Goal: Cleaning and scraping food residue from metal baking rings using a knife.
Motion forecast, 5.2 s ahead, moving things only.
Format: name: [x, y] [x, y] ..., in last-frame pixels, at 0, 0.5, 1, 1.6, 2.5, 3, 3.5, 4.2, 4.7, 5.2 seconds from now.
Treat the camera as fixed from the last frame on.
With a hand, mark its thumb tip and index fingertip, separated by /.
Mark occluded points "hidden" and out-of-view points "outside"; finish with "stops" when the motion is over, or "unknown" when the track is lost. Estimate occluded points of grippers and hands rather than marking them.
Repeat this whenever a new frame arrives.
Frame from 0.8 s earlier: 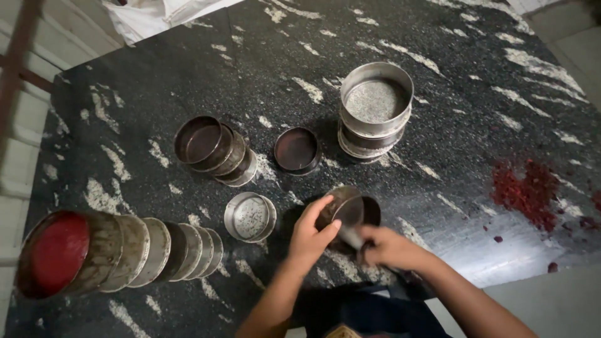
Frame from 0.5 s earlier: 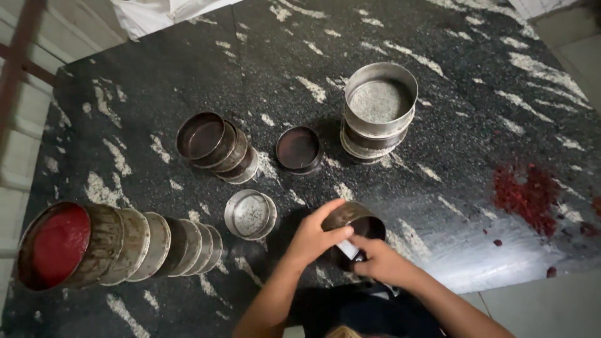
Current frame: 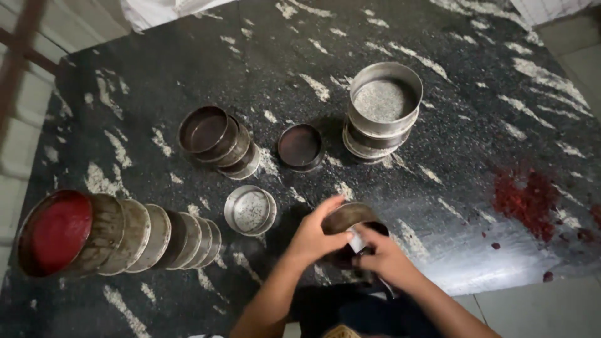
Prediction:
knife with steel blade: [366, 254] [371, 252] [379, 249] [365, 267] [370, 260] [360, 269] [355, 270] [370, 252] [374, 248] [378, 247]
left hand: [350, 235]/[343, 202] [346, 239]/[332, 205] [343, 241]/[334, 214] [347, 235]/[341, 210] [351, 233]/[346, 205] [348, 235]/[343, 208] [343, 239]/[341, 205] [342, 236]/[337, 210] [347, 234]/[341, 204] [345, 222]/[341, 197]
right hand: [363, 261]/[353, 226] [359, 253]/[354, 224] [362, 246]/[356, 220] [353, 270]/[345, 239] [356, 264]/[350, 229] [349, 270]/[340, 242] [342, 274]/[335, 243] [354, 252]/[351, 221] [359, 251]/[358, 219] [378, 260]/[381, 239]

